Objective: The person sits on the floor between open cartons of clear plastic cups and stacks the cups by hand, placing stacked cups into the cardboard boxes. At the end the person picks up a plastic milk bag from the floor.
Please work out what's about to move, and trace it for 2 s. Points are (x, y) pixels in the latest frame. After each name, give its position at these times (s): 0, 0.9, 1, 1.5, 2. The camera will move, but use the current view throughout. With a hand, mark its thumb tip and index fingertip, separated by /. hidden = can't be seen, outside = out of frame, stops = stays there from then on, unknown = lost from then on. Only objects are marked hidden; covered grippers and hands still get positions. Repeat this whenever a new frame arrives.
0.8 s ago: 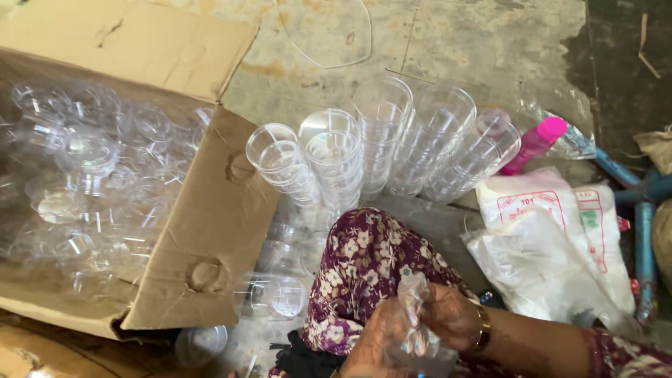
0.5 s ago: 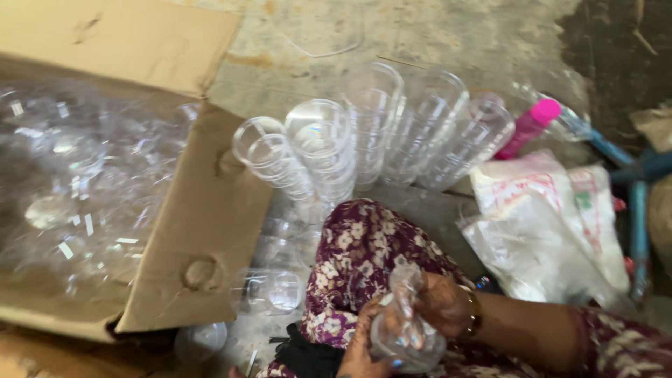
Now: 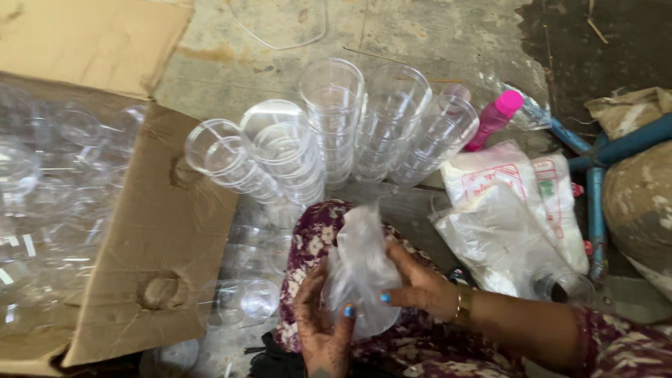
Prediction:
clear cup wrapped in plastic: (363, 281) (434, 89) (434, 89) hidden hidden
translucent plastic milk bag: (497, 242) (497, 242) (497, 242) (531, 254) (650, 232)
left hand: (351, 307)/(321, 276) (329, 316)/(309, 294) (331, 314)/(309, 291) (322, 332)/(298, 306) (377, 331)/(350, 293)
right hand: (387, 297)/(377, 248) (453, 206)/(463, 180) (457, 226)/(465, 200) (528, 201)/(546, 211) outside

